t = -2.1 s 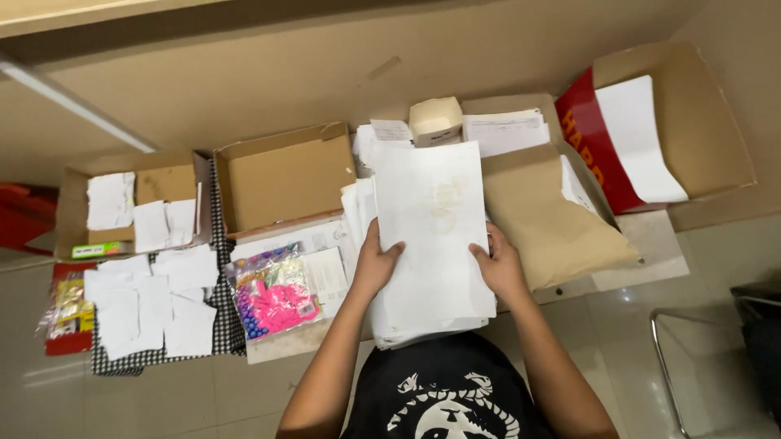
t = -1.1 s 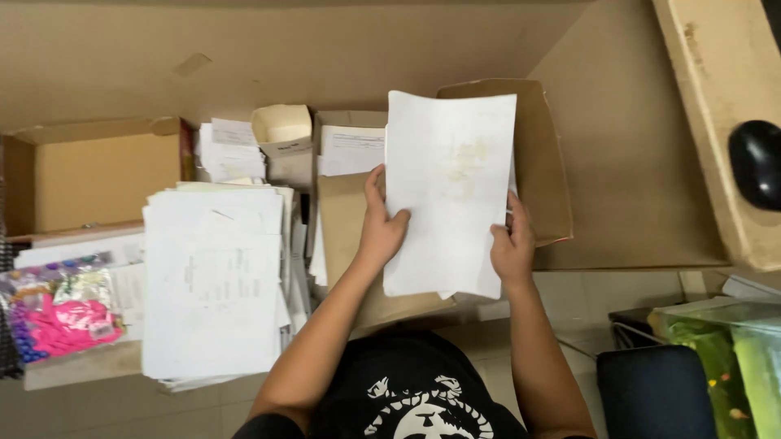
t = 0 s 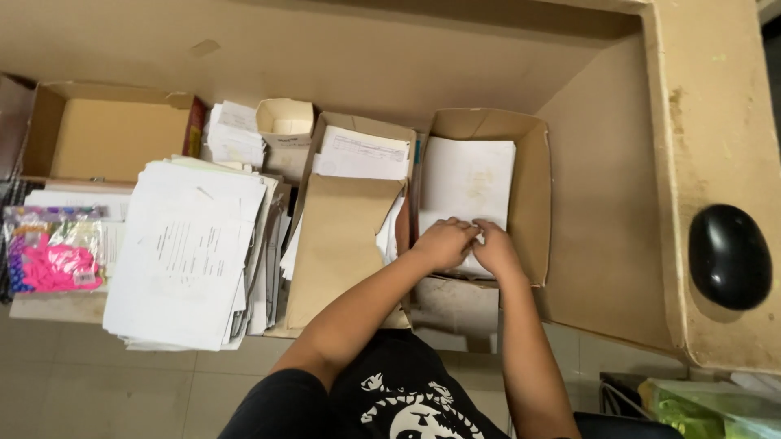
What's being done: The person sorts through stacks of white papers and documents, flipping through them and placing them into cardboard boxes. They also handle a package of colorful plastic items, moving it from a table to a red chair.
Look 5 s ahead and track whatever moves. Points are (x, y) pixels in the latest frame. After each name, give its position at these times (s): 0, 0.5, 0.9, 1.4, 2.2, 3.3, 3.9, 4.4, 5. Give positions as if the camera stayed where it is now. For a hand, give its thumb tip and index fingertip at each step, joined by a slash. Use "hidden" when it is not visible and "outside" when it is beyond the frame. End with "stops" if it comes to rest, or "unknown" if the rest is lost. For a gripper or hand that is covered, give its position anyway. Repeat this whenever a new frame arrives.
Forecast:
stained white paper sheets: (467, 201) (488, 193) stops
bunch of small printed paper forms: (187, 248) (187, 248) (187, 248) (187, 248) (188, 243) (167, 236) (121, 211) (157, 221) (160, 232)
left hand: (466, 248)/(474, 234) (323, 257)/(324, 233) (230, 255)/(201, 230) (219, 254)/(190, 232) (203, 242)/(170, 210) (163, 226)/(193, 212) (163, 228)/(175, 213) (176, 238)/(186, 223) (172, 240)/(185, 230)
right hand: (468, 241)/(473, 223) (326, 252)/(319, 227) (248, 280)/(246, 244) (245, 281)/(249, 249) (259, 269)/(282, 225) (237, 251)/(253, 236) (191, 251)/(180, 225) (229, 242)/(230, 238) (230, 255)/(265, 235)

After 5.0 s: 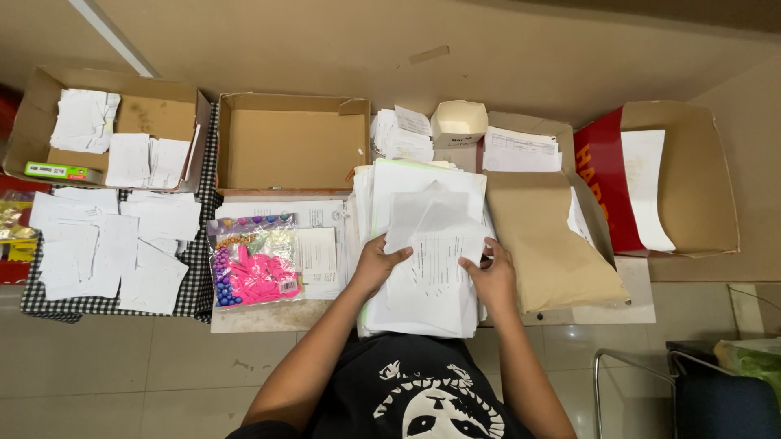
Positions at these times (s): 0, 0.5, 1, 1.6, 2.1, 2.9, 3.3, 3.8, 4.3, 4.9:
bunch of small printed paper forms: (433, 241) (431, 244) (429, 256) (426, 252) (439, 249) (452, 245) (453, 239) (447, 219) (456, 217) (458, 220)
left hand: (412, 250)/(410, 238) (403, 249)/(404, 236) (405, 249)/(405, 234) (403, 250)/(403, 233) (410, 239)/(414, 241) (405, 245)/(407, 221) (402, 234)/(410, 223) (412, 217)/(414, 204) (430, 227)/(421, 199) (425, 226)/(421, 200)
right hand: (461, 260)/(489, 238) (456, 268)/(476, 263) (441, 286)/(459, 271) (432, 285)/(437, 260) (459, 260)/(507, 246) (479, 265)/(483, 251) (484, 251)/(485, 234) (469, 225)/(480, 212) (482, 229)/(494, 218) (486, 228)/(531, 206)

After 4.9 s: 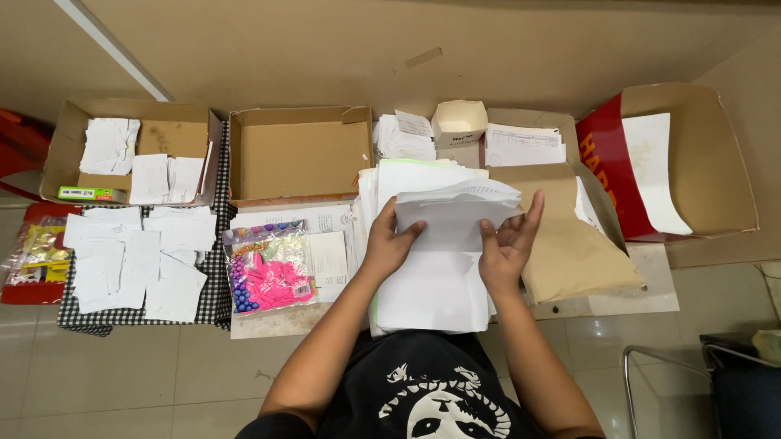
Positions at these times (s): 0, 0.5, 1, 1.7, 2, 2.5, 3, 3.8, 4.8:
bunch of small printed paper forms: (454, 216) (451, 221) (453, 224) (450, 205) (488, 197) (594, 187) (672, 188) (655, 180) (655, 180)
left hand: (423, 223)/(419, 199) (428, 235)/(420, 209) (421, 239)/(420, 229) (423, 234)/(413, 215) (454, 233)/(447, 209) (558, 224)/(544, 195) (656, 215)/(653, 202) (663, 219)/(654, 205) (416, 272)/(391, 251)
right hand: (483, 222)/(525, 197) (470, 233)/(498, 203) (465, 239)/(481, 222) (473, 242)/(482, 231) (515, 239)/(541, 217) (622, 229)/(638, 209) (712, 211)/(709, 191) (668, 213)/(666, 201) (470, 261)/(494, 227)

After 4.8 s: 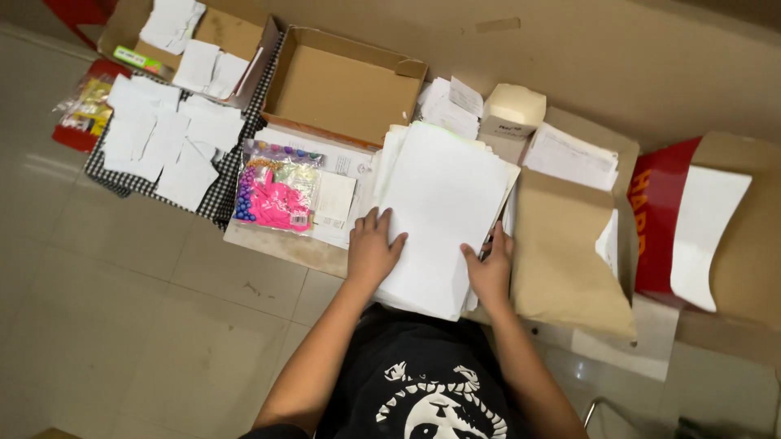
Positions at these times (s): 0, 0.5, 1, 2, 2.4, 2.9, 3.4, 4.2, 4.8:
bunch of long white and green sheets: (439, 221) (430, 222) (424, 220) (385, 230) (415, 221) (420, 218) (410, 218) stops
left hand: (404, 237)/(387, 210) (396, 231)/(372, 197) (395, 231)/(371, 192) (353, 210)/(359, 202) (382, 199)/(381, 184) (385, 191)/(394, 192) (365, 205)/(365, 177) (369, 200)/(358, 158) (373, 201)/(382, 186)
right hand: (462, 246)/(498, 221) (461, 238)/(485, 216) (453, 242)/(452, 230) (465, 236)/(464, 224) (442, 235)/(450, 230) (450, 230)/(465, 219) (480, 190)/(497, 188) (497, 231)/(496, 211) (637, 231)/(657, 215)

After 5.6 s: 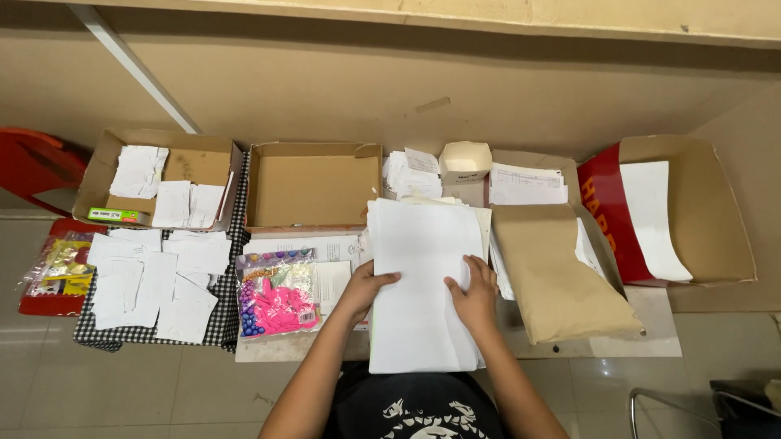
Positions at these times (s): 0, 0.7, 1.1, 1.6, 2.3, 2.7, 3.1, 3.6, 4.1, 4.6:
bunch of long white and green sheets: (425, 285) (488, 215) (472, 242) (447, 239) (376, 267) (386, 268) (403, 272) (402, 271) (421, 278) (419, 275)
left hand: (399, 278)/(398, 266) (420, 235)/(425, 229) (412, 254)/(415, 257) (394, 261)/(394, 263) (346, 287)/(341, 277) (353, 286)/(351, 278) (362, 287)/(358, 276) (364, 283)/(356, 262) (375, 274)/(378, 264) (397, 256)/(399, 247)
right hand: (448, 280)/(467, 258) (519, 241)/(523, 234) (474, 262)/(477, 260) (461, 266)/(464, 260) (463, 270)/(492, 249) (473, 273)/(476, 269) (487, 277)/(489, 269) (557, 289)/(566, 278) (452, 269)/(480, 241) (441, 282)/(451, 259)

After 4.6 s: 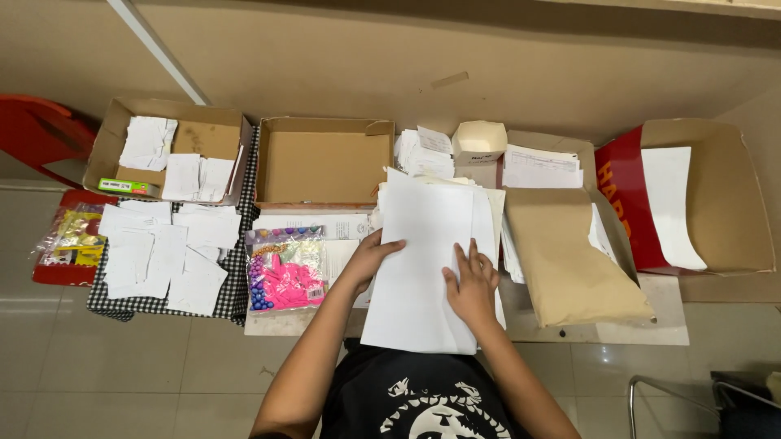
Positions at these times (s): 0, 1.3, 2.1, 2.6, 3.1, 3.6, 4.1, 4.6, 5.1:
bunch of long white and green sheets: (425, 262) (464, 218) (477, 229) (509, 233) (623, 275) (677, 283) (718, 263) (699, 235) (690, 230)
left hand: (403, 243)/(406, 234) (413, 229)/(409, 220) (418, 242)/(417, 242) (438, 263)/(437, 261) (555, 318)/(536, 302) (633, 327)/(603, 298) (667, 290)/(676, 260) (664, 257)/(663, 236) (674, 270)/(663, 260)
right hand: (447, 270)/(458, 247) (478, 242)/(482, 238) (465, 249)/(471, 245) (490, 291)/(505, 277) (617, 345)/(642, 331) (697, 351)/(712, 335) (741, 314)/(753, 297) (742, 265)/(729, 259) (704, 273)/(702, 255)

